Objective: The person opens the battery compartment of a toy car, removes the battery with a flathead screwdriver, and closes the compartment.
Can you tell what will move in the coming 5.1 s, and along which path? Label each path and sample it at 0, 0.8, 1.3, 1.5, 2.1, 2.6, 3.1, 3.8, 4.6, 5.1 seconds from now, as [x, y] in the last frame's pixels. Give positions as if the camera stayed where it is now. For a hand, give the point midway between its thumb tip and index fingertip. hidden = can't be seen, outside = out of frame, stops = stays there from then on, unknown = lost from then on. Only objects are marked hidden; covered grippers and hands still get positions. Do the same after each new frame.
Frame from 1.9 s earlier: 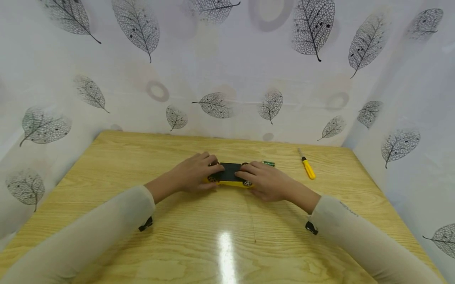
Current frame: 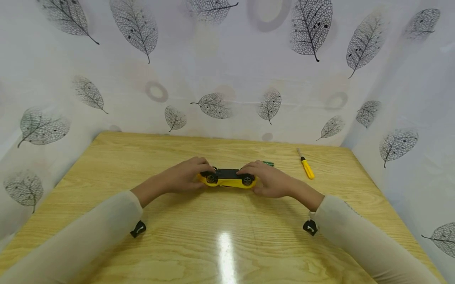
yellow toy car: [228, 177] [229, 177] [229, 176] [228, 174] [229, 170] [229, 167] [228, 166] [228, 163] [227, 160] [227, 159]
left hand: [211, 181] [209, 180] [206, 177] [205, 174] [204, 169] [204, 165] [204, 162] [204, 159] [203, 153] [204, 152]
right hand: [244, 182] [246, 178] [247, 177] [248, 175] [252, 170] [252, 167] [252, 163] [252, 159] [251, 154] [250, 153]

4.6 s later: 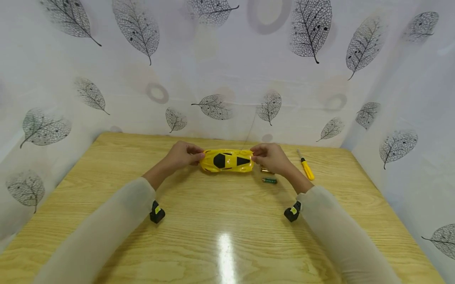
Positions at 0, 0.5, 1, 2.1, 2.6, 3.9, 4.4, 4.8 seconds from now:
left hand: [204, 154] [205, 153] [205, 154] [211, 154] [217, 165] [213, 168] [209, 166] [208, 166]
right hand: [251, 155] [250, 154] [250, 155] [248, 156] [241, 163] [240, 179] [233, 184] [231, 185]

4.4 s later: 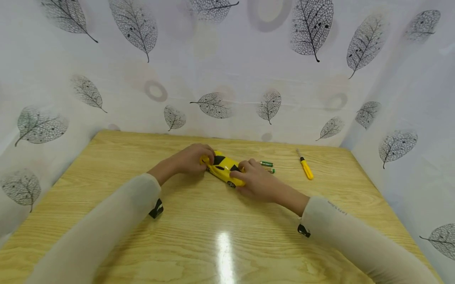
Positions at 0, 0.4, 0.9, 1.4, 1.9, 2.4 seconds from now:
left hand: [207, 166] [206, 165] [218, 164] [220, 165] stops
right hand: [232, 184] [230, 184] [231, 181] [232, 183] [227, 189] [223, 193]

